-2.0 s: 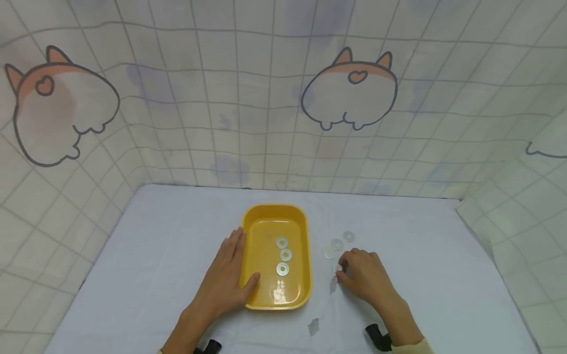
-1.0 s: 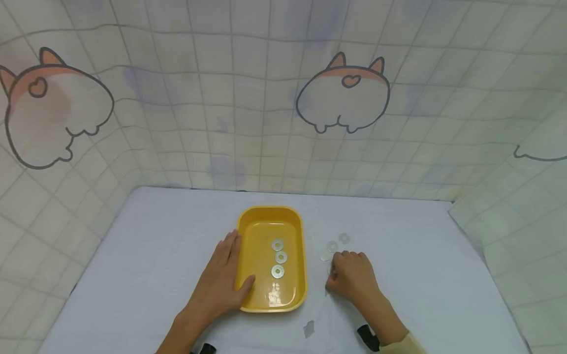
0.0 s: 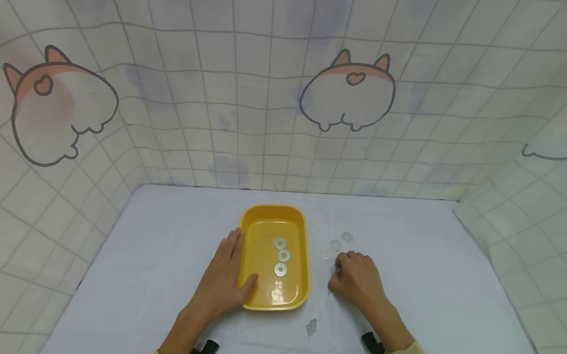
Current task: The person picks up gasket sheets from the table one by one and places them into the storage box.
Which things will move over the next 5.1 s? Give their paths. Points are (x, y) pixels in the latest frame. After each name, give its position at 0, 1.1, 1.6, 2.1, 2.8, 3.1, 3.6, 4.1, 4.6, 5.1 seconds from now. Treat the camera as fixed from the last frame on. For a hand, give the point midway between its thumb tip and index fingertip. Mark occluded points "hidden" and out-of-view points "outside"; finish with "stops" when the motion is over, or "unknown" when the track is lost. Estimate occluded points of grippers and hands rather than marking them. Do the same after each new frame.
silver metal washer: (335, 269) (325, 265) (322, 261) (319, 254) (308, 251) (303, 250) (295, 252) (292, 254) (288, 252) (288, 252)
right hand: (334, 269) (325, 264) (322, 259) (318, 252) (308, 249) (303, 249) (296, 251) (293, 252) (295, 249) (308, 247)

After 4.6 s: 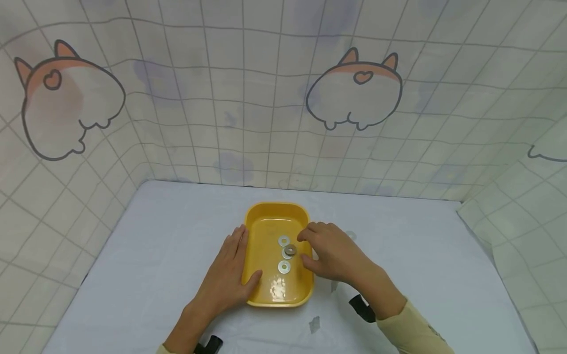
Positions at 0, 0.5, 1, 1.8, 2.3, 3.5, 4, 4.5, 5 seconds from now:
silver metal washer: hidden hidden hidden (362, 263) (363, 265) (361, 270) (361, 270) (359, 268) (351, 268)
right hand: (300, 247) (312, 245) (334, 247) (354, 261) (356, 264) (358, 268) (359, 269) (357, 268) (350, 266)

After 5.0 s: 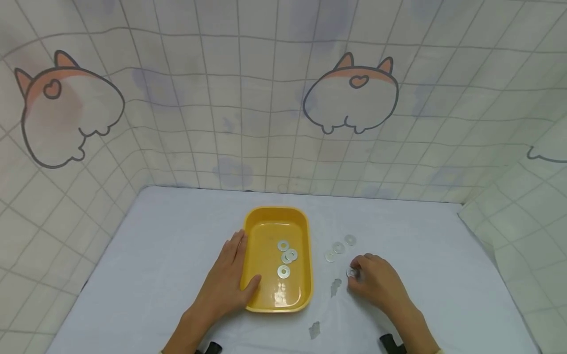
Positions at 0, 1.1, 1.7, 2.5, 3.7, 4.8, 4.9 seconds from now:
silver metal washer: (351, 272) (343, 266) (337, 262) (329, 259) (309, 248) (285, 250) (284, 250)
right hand: (350, 270) (340, 264) (336, 261) (327, 257) (308, 247) (283, 248) (282, 248)

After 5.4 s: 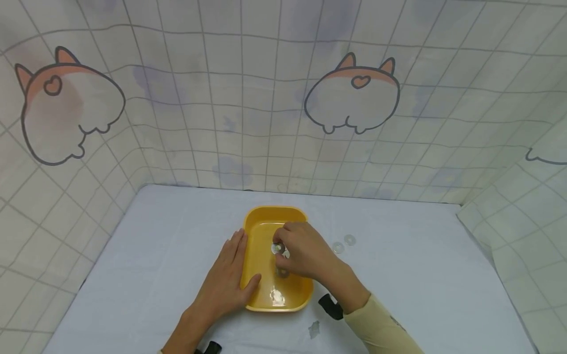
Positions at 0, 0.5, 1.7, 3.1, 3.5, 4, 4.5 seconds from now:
right hand: (277, 247) (273, 248) (288, 248) (327, 249) (329, 254) stops

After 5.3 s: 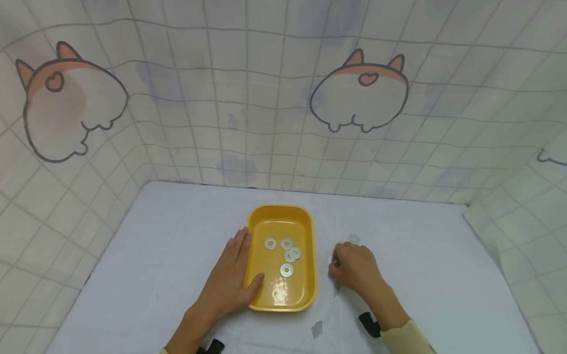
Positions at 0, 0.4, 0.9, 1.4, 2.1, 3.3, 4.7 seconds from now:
silver metal washer: (333, 261) (334, 261) (334, 261) (334, 262) (331, 262) (326, 258) (311, 248)
right hand: (333, 261) (332, 262) (332, 262) (333, 261) (330, 261) (325, 257) (308, 249)

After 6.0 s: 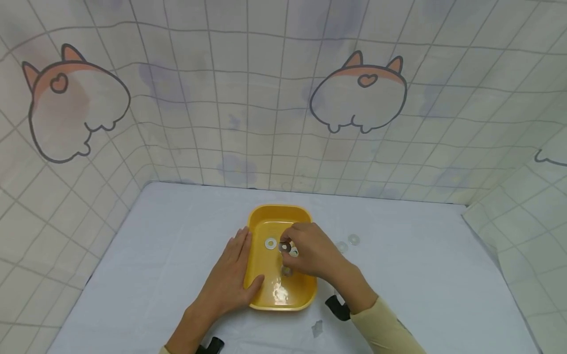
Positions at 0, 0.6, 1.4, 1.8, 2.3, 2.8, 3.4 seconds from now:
silver metal washer: (284, 247) (279, 249) (277, 260) stops
right hand: (284, 247) (280, 248) (285, 245) (303, 240) (318, 241) (330, 241) (336, 246)

